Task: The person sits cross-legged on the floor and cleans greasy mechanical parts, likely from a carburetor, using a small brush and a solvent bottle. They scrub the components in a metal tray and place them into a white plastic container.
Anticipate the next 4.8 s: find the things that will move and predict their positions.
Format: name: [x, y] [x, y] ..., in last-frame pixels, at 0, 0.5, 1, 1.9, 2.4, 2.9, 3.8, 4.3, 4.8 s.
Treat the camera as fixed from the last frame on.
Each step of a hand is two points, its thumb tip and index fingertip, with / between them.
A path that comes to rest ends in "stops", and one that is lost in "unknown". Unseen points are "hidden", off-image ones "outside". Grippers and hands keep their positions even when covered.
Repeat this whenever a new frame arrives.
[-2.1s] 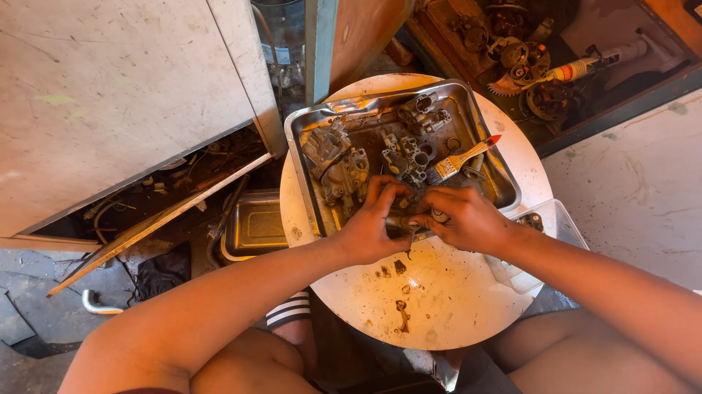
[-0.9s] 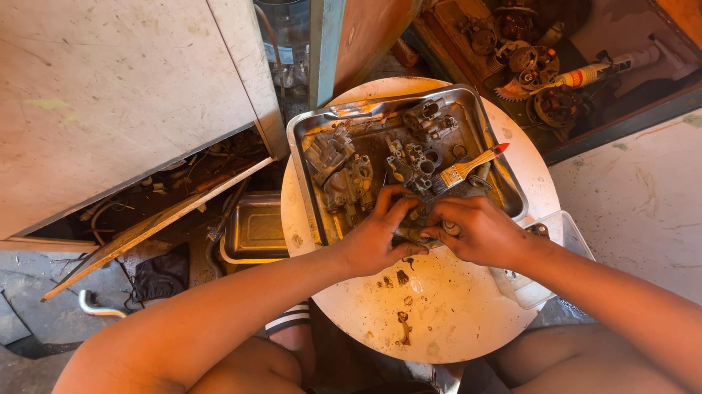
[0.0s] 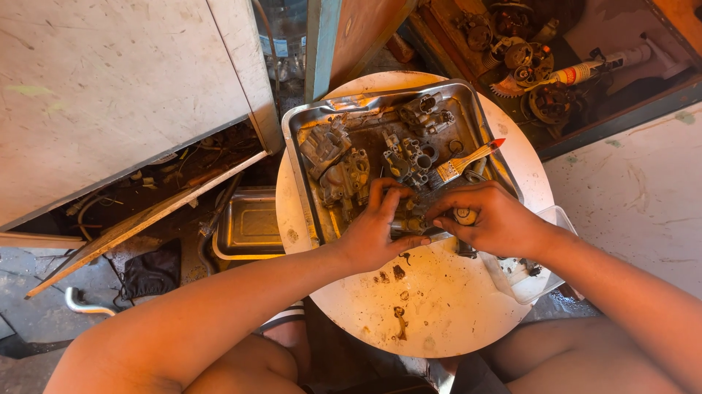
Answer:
screwdriver with black and yellow handle: [461, 217] [459, 214] [455, 216] [445, 216] [443, 217] [441, 217] [496, 197] [541, 181] [539, 185]
left hand: [429, 239]/[410, 197] [429, 242]/[412, 198] [430, 242]/[411, 198] [426, 237]/[410, 194] [425, 240]/[409, 196] [425, 238]/[408, 195] [429, 242]/[409, 200] [424, 214]/[414, 197] [417, 217]/[414, 199]
right hand: [435, 218]/[429, 218] [429, 217]/[436, 219] [430, 220]/[429, 220] [422, 215]/[427, 214] [422, 218]/[431, 221] [420, 213]/[430, 217] [426, 217]/[424, 214] [570, 169]/[573, 134] [562, 181]/[577, 144]

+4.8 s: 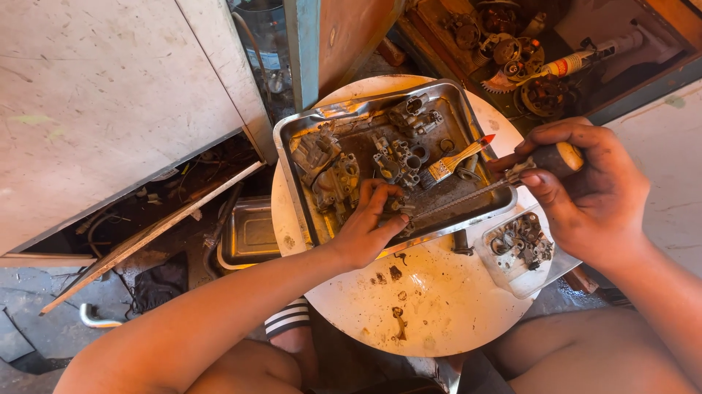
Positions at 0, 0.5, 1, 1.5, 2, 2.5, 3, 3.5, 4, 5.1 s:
screwdriver with black and yellow handle: [512, 178] [500, 192] [487, 210] [471, 223] [474, 210] [472, 200] [478, 207] [477, 201] [480, 192] [477, 202]
right hand: [533, 173]/[546, 137] [526, 195]/[525, 169] [511, 223]/[507, 217] [452, 250]/[474, 210] [474, 237]/[507, 175] [507, 213]/[484, 178] [507, 226]/[491, 188] [524, 232]/[503, 181] [524, 221]/[519, 176] [520, 222]/[518, 195]

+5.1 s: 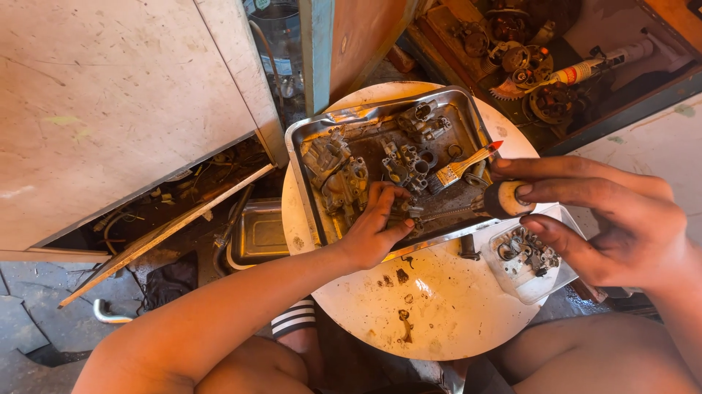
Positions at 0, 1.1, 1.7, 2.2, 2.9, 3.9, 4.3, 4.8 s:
right hand: [527, 225]/[526, 198] [518, 229]/[550, 195] [530, 216]/[566, 209] [542, 213]/[529, 195] [522, 239]/[544, 197] [540, 212]/[525, 190] [517, 239]/[528, 180] [518, 226]/[541, 201]

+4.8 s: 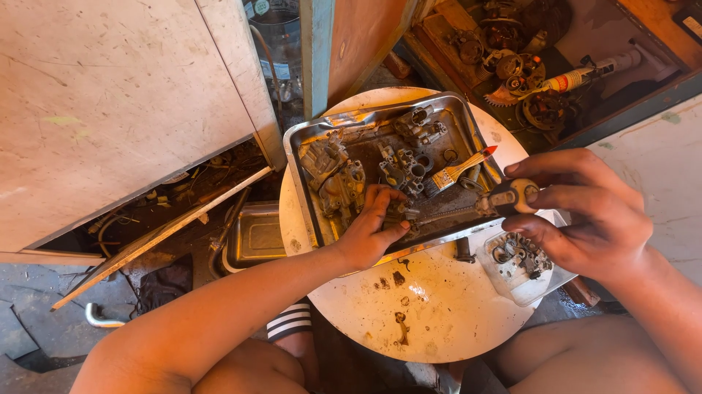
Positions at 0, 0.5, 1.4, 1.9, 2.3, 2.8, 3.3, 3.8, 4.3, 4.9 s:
right hand: [513, 224]/[535, 200] [532, 222]/[526, 199] [520, 221]/[528, 193] [514, 229]/[537, 208] [522, 220]/[537, 205] [531, 216]/[517, 195] [518, 228]/[537, 204] [517, 224]/[516, 187] [517, 213]/[520, 208] [521, 224]/[535, 199]

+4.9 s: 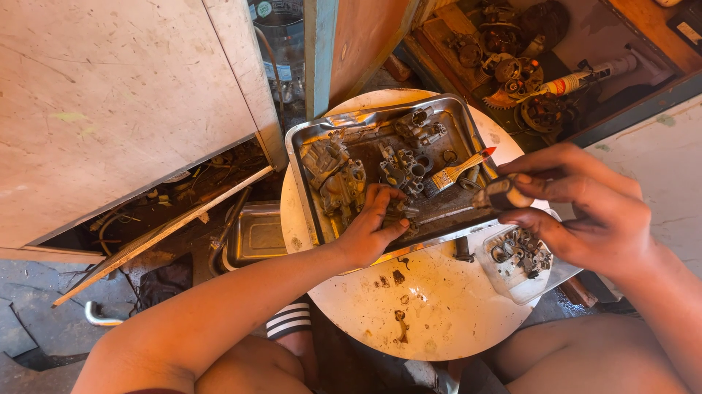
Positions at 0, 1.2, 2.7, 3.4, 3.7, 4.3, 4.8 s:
screwdriver with black and yellow handle: [482, 199] [482, 201] [480, 203] [476, 203] [479, 208] [472, 204] [469, 207]
left hand: [407, 220]/[404, 201] [406, 219]/[403, 200] [406, 220]/[402, 201] [392, 229]/[403, 202] stops
right hand: [519, 218]/[532, 193] [505, 223]/[536, 203] [514, 220]/[497, 190] [507, 220]/[502, 196] [497, 232]/[521, 195] [500, 221]/[506, 185] [506, 234]/[508, 199]

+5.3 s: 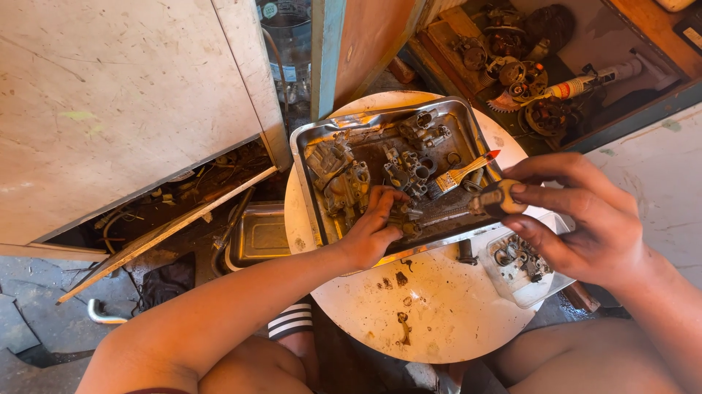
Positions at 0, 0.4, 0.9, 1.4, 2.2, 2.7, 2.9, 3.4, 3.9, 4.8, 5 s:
screwdriver with black and yellow handle: [477, 205] [477, 202] [476, 199] [478, 208] [475, 199] [479, 212] [472, 213] [474, 207] [474, 211] [490, 195] [493, 196]
right hand: [514, 221]/[520, 192] [512, 222]/[530, 201] [519, 207]/[517, 195] [510, 229]/[529, 202] [515, 227]/[513, 197] [508, 240]/[527, 201] [511, 236]/[530, 213] [501, 227]/[509, 194] [514, 227]/[521, 199] [517, 209]/[501, 184] [505, 218]/[525, 180]

